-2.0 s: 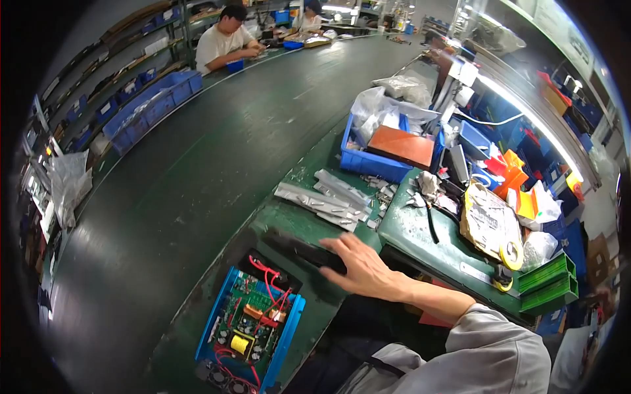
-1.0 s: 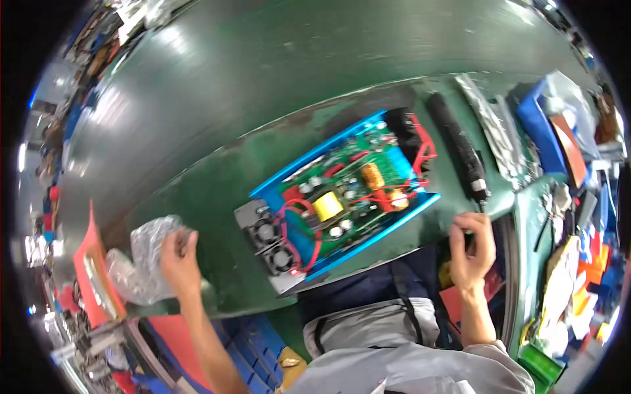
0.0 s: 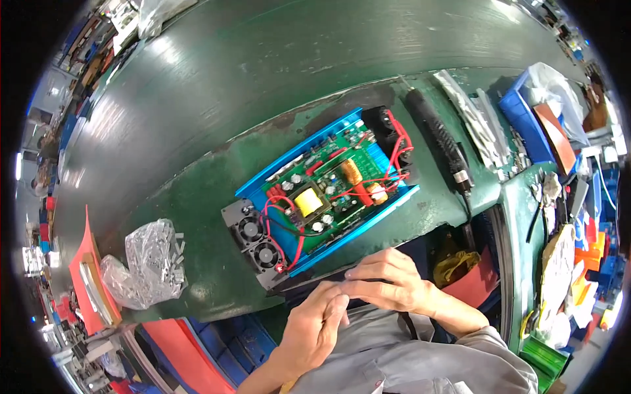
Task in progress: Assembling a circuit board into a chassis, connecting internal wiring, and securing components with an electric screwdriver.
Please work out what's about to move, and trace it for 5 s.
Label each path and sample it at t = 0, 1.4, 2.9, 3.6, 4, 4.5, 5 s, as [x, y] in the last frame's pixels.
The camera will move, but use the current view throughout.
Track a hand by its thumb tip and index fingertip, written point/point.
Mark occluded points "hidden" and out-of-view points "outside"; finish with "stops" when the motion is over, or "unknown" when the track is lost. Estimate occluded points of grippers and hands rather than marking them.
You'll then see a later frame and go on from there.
black electric screwdriver: [439, 138] [439, 138] [354, 293] [355, 298] [357, 296] [373, 307] [377, 306]
metal tweezers: [343, 315] [284, 267] [260, 246] [263, 249] [259, 244] [296, 265] [299, 272]
left hand: [338, 299]/[349, 295] [293, 264]/[292, 257] [273, 237]/[262, 229] [276, 241]/[265, 231] [273, 235]/[264, 224] [302, 258]/[298, 251] [310, 261]/[305, 254]
right hand: [349, 294]/[345, 285] [446, 196]/[460, 171] [378, 327]/[376, 288] [367, 326]/[365, 304] [388, 305]/[364, 309] [398, 311]/[372, 325] [399, 330]/[369, 328]

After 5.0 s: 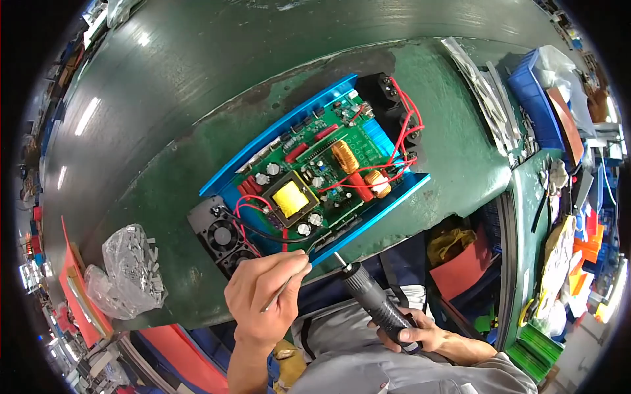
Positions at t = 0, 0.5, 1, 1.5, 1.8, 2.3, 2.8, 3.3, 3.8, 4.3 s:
blue chassis with circuit board: [313, 177] [313, 177] [312, 178] [335, 162] [326, 182] [304, 179] [303, 174] [294, 168] [318, 164] [318, 164]
black electric screwdriver: [378, 305] [376, 300] [377, 304] [397, 298] [439, 230] [458, 135] stops
metal tweezers: [287, 282] [318, 279] [331, 285] [341, 278] hidden hidden hidden hidden hidden hidden
left hand: [299, 266]/[293, 261] [299, 280]/[306, 256] [310, 275]/[309, 249] [325, 264]/[324, 247] [262, 170]/[255, 166] [260, 145]/[245, 149] [241, 203]/[249, 235] [278, 217]/[317, 222] [335, 223]/[369, 243] [438, 276]/[434, 269]
right hand: [403, 333]/[368, 326] [382, 337]/[379, 321] [408, 314]/[378, 320] [426, 304]/[390, 312] [434, 270]/[427, 255] [463, 185]/[481, 160] [424, 190]/[425, 170] [421, 156]/[418, 143] [424, 148]/[419, 138] [424, 147]/[421, 136]

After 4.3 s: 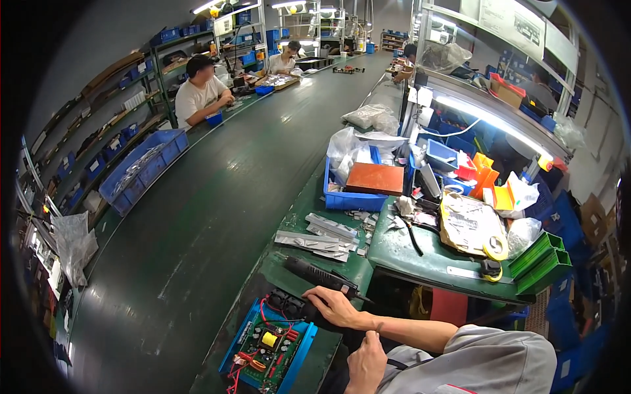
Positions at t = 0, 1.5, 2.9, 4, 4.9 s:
metal tweezers: hidden [412, 313] [413, 319] [417, 316] [406, 327]
left hand: [375, 341]/[373, 339] [408, 319]/[398, 320] [405, 321]/[402, 322] [407, 319]/[405, 320] [401, 331]/[393, 330]
right hand: [308, 299]/[304, 294] [343, 168]/[340, 159] [348, 111]/[349, 106] [346, 144]/[347, 134] [348, 170]/[350, 160]

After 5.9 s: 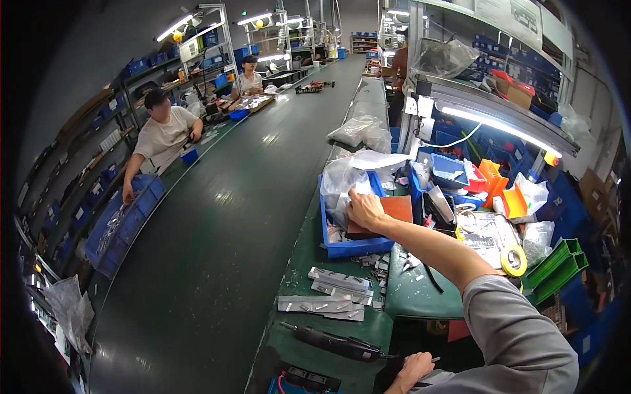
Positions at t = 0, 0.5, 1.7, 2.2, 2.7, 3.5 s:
metal tweezers: [435, 360] [444, 369] [441, 365] [443, 363] stops

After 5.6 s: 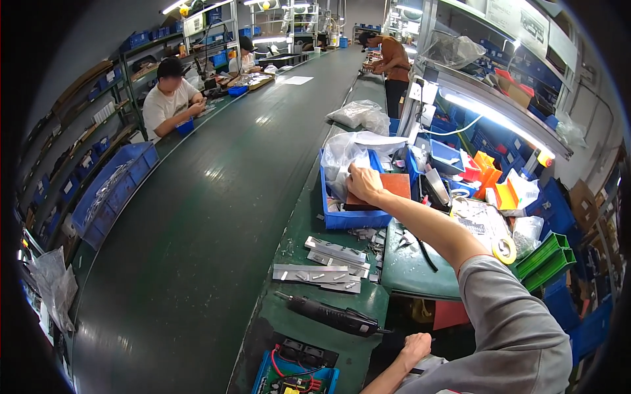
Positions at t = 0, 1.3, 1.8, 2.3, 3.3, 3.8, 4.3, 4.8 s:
left hand: [423, 344]/[420, 346] [445, 312]/[442, 310] [455, 307]/[447, 312] [451, 306]/[442, 312] [452, 311]/[443, 316] [456, 311]/[448, 316] [442, 300]/[437, 297] [444, 286]/[435, 284]
right hand: [347, 178]/[350, 174] [397, 255]/[395, 245] [396, 259]/[395, 251] [397, 259]/[395, 252] [397, 259]/[395, 253] [401, 259]/[399, 252] [401, 239]/[398, 234] [395, 238]/[391, 233]

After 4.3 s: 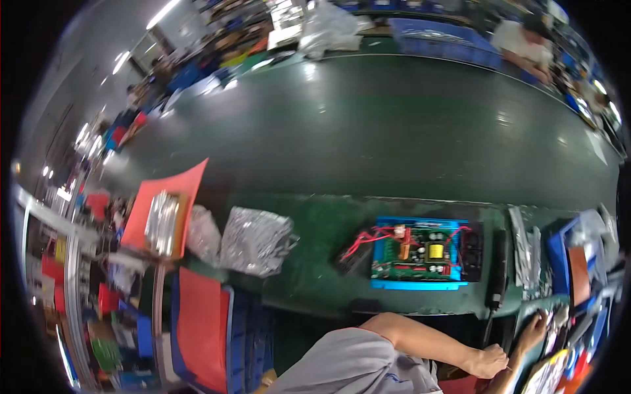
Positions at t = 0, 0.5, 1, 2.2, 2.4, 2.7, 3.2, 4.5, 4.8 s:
metal tweezers: hidden hidden hidden [492, 358] [452, 343] [293, 279] hidden [366, 320] [392, 314]
left hand: [491, 371]/[492, 366] [501, 370]/[502, 362] [509, 368]/[501, 362] [483, 359]/[475, 359] [442, 345]/[433, 345] [285, 278]/[297, 284] [308, 274]/[306, 269] [359, 315]/[358, 319] [403, 323]/[403, 318]
right hand: [536, 317]/[538, 312] [536, 310]/[538, 306] [536, 308]/[538, 303] [530, 314]/[532, 310] [533, 315]/[534, 312] [527, 307]/[530, 301] [450, 301]/[457, 286] [360, 333]/[365, 303] [397, 322]/[404, 304]

